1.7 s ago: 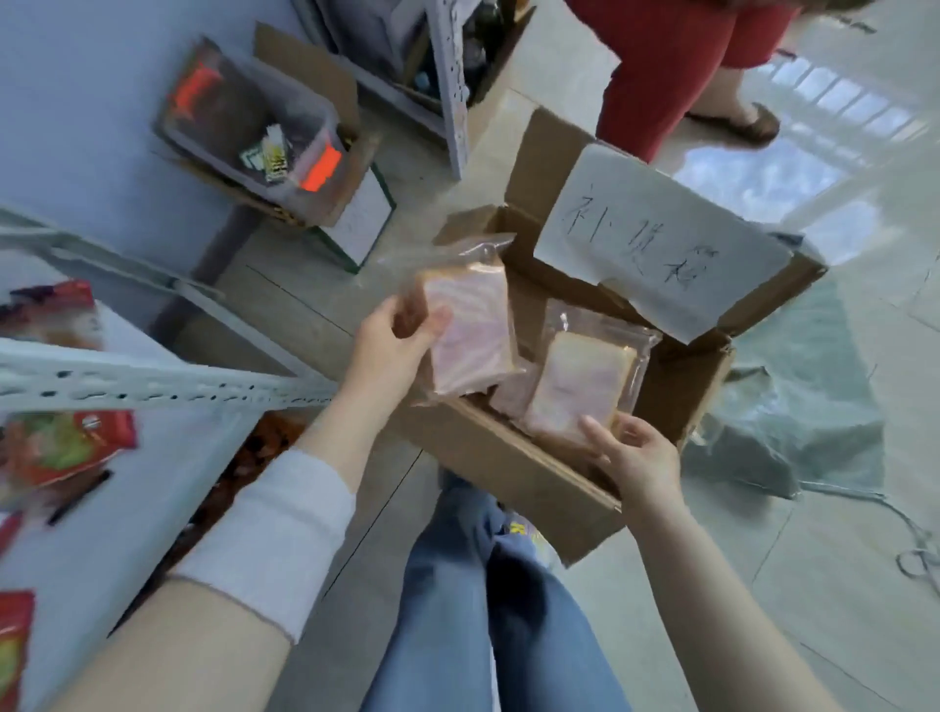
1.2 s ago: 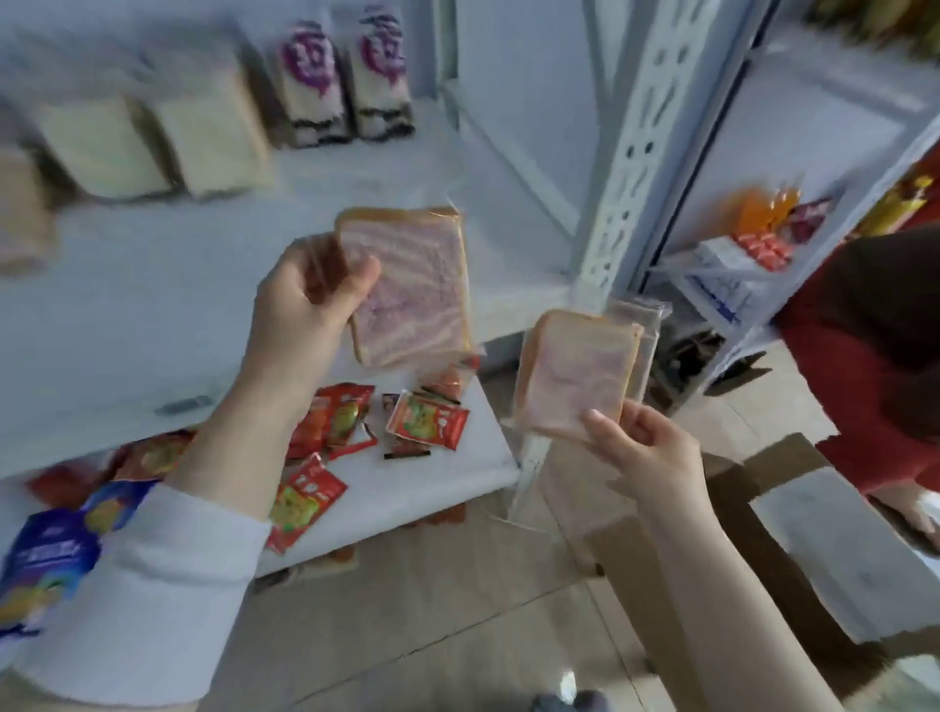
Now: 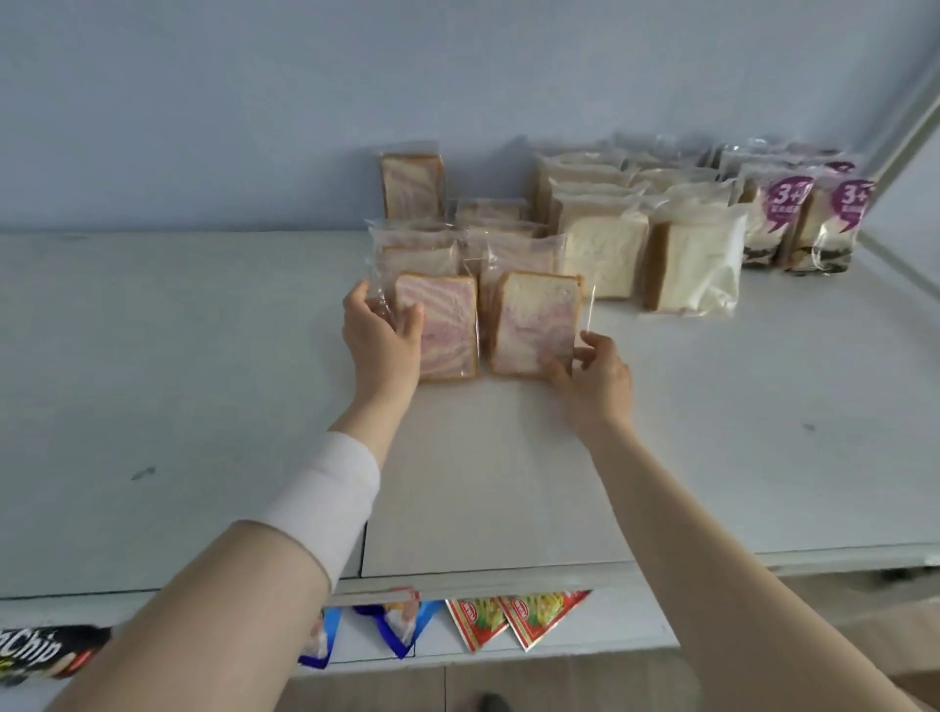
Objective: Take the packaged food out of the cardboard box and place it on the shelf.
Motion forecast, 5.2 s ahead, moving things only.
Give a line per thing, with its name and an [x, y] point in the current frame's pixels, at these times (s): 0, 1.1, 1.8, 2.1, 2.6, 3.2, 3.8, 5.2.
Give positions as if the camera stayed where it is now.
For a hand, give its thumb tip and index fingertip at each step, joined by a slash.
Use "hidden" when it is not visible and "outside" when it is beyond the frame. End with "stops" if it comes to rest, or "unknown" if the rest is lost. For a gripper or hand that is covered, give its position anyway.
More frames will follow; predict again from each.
purple-striped toast packet: [438, 326] hidden hidden hidden hidden hidden [428, 285] [428, 285]
pale purple toast packet: [536, 324] hidden hidden hidden hidden hidden [555, 300] [555, 300]
cream and purple toast packet: outside outside outside outside outside outside [522, 490] [420, 347]
purple-swirl toast packet: hidden outside outside outside outside outside [726, 474] [521, 343]
left hand: [416, 307]/[370, 286] outside outside outside outside outside [503, 470]/[447, 425] [369, 200]/[400, 223]
right hand: [545, 355]/[582, 334] outside outside outside outside outside [748, 512]/[760, 468] [400, 378]/[426, 293]

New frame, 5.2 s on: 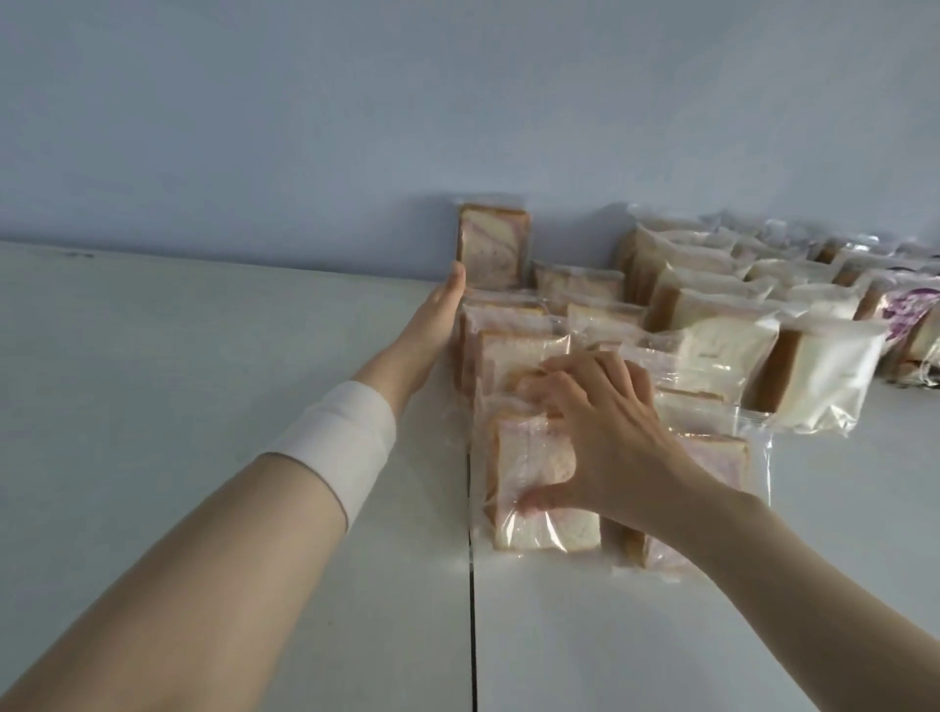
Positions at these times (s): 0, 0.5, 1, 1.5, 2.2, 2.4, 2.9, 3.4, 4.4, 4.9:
purple-striped toast packet: [517, 367] [517, 367] [505, 333] [497, 314] [513, 292] [521, 291] [522, 287] [523, 279] [522, 272] [548, 290]
cream and purple toast packet: [540, 482] [543, 458] [520, 407] [507, 371] [517, 348] [518, 341] [523, 343] [519, 333] [518, 327] [544, 349]
pink marbled toast packet: [502, 299] [514, 283] [510, 256] [505, 237] [505, 237] [505, 237] [505, 237] [505, 237] [505, 237] hidden
brown-crusted toast packet: [507, 323] [507, 323] [507, 323] [506, 281] [510, 261] [515, 263] [520, 262] [521, 258] [520, 249] hidden
left hand: [458, 265]/[479, 286] [480, 270]/[459, 271] [472, 236]/[474, 238] [478, 259]/[469, 254] [457, 275]/[479, 268] [463, 254]/[474, 234] [524, 312]/[513, 250] [523, 314]/[517, 265] [518, 310]/[514, 254] [604, 243]/[595, 250]
right hand: [512, 519]/[535, 397] [515, 497]/[545, 381] [499, 445]/[524, 344] [499, 413]/[519, 321] [497, 356]/[575, 256] [505, 350]/[565, 279] [505, 405]/[567, 365] [534, 362]/[545, 354] [521, 376]/[547, 331] [672, 276]/[675, 254]

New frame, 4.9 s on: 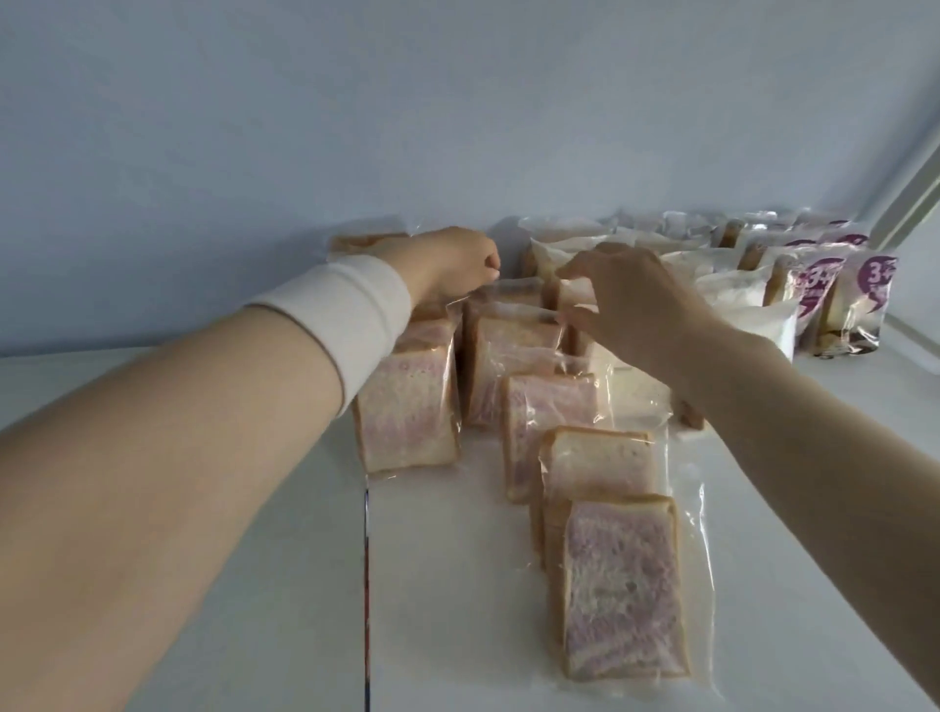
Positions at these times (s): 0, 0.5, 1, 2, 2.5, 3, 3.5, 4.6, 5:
light pink toast packet: [514, 357] [514, 357] [514, 357] [511, 369] [511, 367] [512, 370] [512, 376] [508, 363] [494, 320]
toast slice in clear wrapper: [510, 298] [510, 298] [510, 298] [510, 298] [510, 298] [491, 317] [485, 327] [496, 277] [482, 246]
toast slice in clear wrapper: hidden [496, 284] [486, 285] [502, 271] [503, 238] [493, 244] [483, 250] stops
left hand: [493, 267]/[489, 274] [511, 272]/[473, 288] [508, 282]/[479, 290] [523, 307]/[521, 266] [513, 274]/[511, 223] [504, 306]/[505, 277] [509, 332]/[487, 309] [496, 286]/[502, 244] [491, 268]/[478, 230]
right hand: [558, 297]/[560, 270] [531, 329]/[532, 293] [520, 352]/[514, 303] [510, 352]/[511, 303] [515, 355]/[520, 312] [517, 355]/[524, 316] [529, 371]/[543, 336] [514, 343]/[531, 302] [495, 286]/[510, 258]

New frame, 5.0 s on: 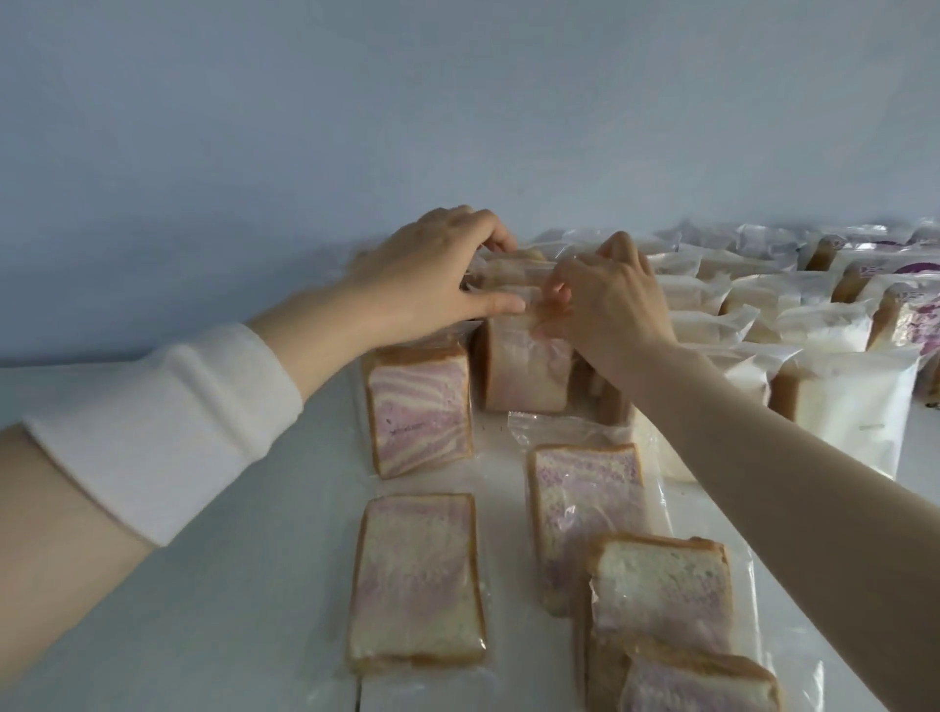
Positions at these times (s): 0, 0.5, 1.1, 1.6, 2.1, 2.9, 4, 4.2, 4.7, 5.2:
pale purple toast packet: [658, 595] [658, 595] [588, 419] [556, 377] [557, 374] [546, 406] [548, 388] [546, 387] [549, 376] [549, 376]
cream and purple toast packet: [417, 581] [417, 581] [417, 581] [417, 581] [417, 581] [417, 581] [426, 439] [422, 437] [417, 425] [411, 437]
purple-swirl toast packet: [693, 683] [693, 683] [596, 493] [553, 449] [551, 439] [551, 478] [556, 456] stops
purple mottled toast packet: [586, 506] [586, 491] [548, 372] [546, 345] [550, 345] [539, 378] hidden hidden hidden hidden
toast slice in clear wrapper: [514, 273] [524, 299] hidden hidden hidden hidden hidden hidden hidden hidden
left hand: [523, 301]/[511, 252] [582, 447]/[551, 396] [528, 344]/[526, 306] [559, 406]/[554, 324] [552, 430]/[554, 326] [364, 495]/[334, 468] [419, 437]/[339, 374] [423, 434]/[335, 374] [453, 466]/[400, 367] [440, 441]/[352, 333]
right hand: [529, 315]/[548, 282] [700, 635]/[731, 429] [594, 533]/[661, 466] [546, 467]/[632, 381] [555, 480]/[639, 394] [479, 607]/[538, 547] [486, 470]/[590, 395] [490, 479]/[584, 396] [522, 493]/[631, 403] [518, 483]/[628, 400]

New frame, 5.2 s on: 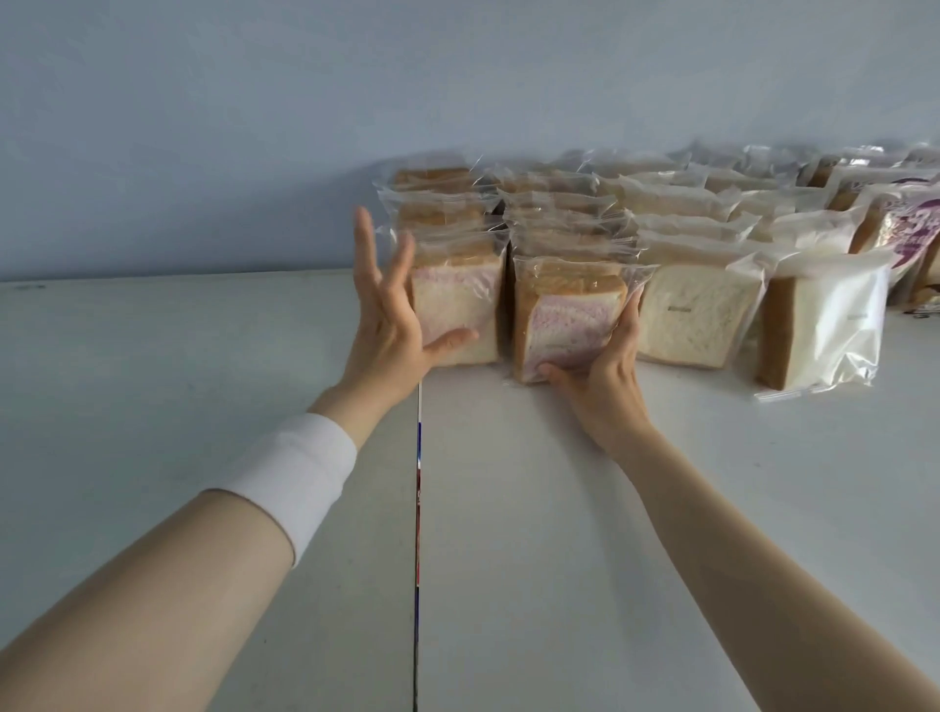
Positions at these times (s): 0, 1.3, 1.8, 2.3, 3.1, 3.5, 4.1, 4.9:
cream and purple toast packet: [455, 310] [417, 282] [417, 282] [417, 282] [417, 282] [417, 282] [417, 282] hidden
purple-swirl toast packet: [570, 333] [589, 328] [589, 328] [589, 328] [589, 328] [589, 328] [589, 328] hidden
white bread packet: [698, 311] [698, 311] [691, 305] [697, 304] [680, 298] [684, 299] [677, 300] [715, 314]
thick white bread packet: [825, 326] [825, 326] [808, 301] [788, 303] [765, 296] [774, 298] [765, 299] [762, 304]
3+2 purple rice bread packet: [899, 238] [899, 238] [899, 238] [899, 238] [899, 238] [899, 238] [899, 238] [920, 243]
left hand: [478, 318]/[410, 218] [615, 243]/[565, 149] [706, 320]/[713, 222] [702, 318]/[716, 204] [687, 296]/[698, 205] [677, 297]/[692, 198] [664, 298]/[686, 195] outside/[930, 141]
right hand: [539, 364]/[635, 293] [731, 359]/[792, 271] [751, 337]/[864, 256] [769, 343]/[832, 275] [753, 329]/[789, 288] [767, 316]/[778, 295] [753, 318]/[786, 262] outside

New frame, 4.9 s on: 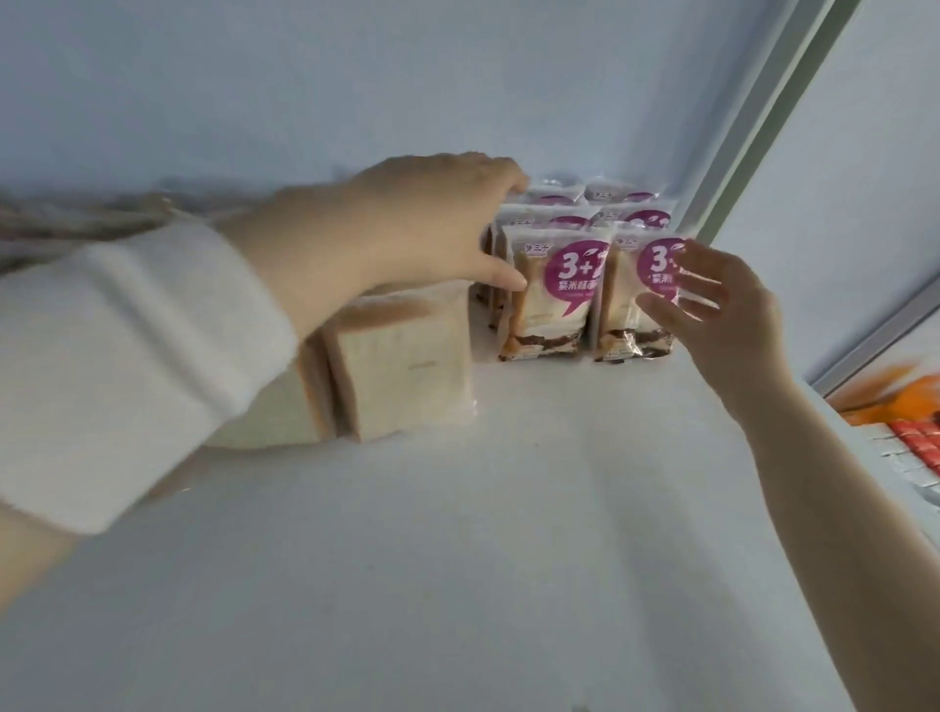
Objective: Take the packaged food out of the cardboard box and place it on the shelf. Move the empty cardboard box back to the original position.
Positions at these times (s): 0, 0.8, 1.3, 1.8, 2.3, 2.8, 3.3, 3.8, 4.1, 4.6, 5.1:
3+2 purple rice bread packet: [552, 294] [542, 296] [533, 298] [537, 295] [535, 297] [571, 331] [592, 416] hidden hidden hidden hidden
3+2 purple rice bread packet: [640, 297] [615, 288] [605, 291] [600, 288] [601, 287] [626, 298] [626, 298] hidden hidden hidden hidden
left hand: [532, 291]/[526, 179] [559, 310]/[570, 178] [540, 310]/[556, 184] [538, 308]/[554, 190] [554, 263]/[541, 181] [598, 349]/[604, 258] outside/[878, 661] outside outside outside outside
right hand: [633, 299]/[674, 242] [597, 316]/[652, 240] [585, 318]/[605, 255] [583, 330]/[602, 274] [581, 326]/[611, 273] [645, 397]/[691, 320] outside outside outside outside outside

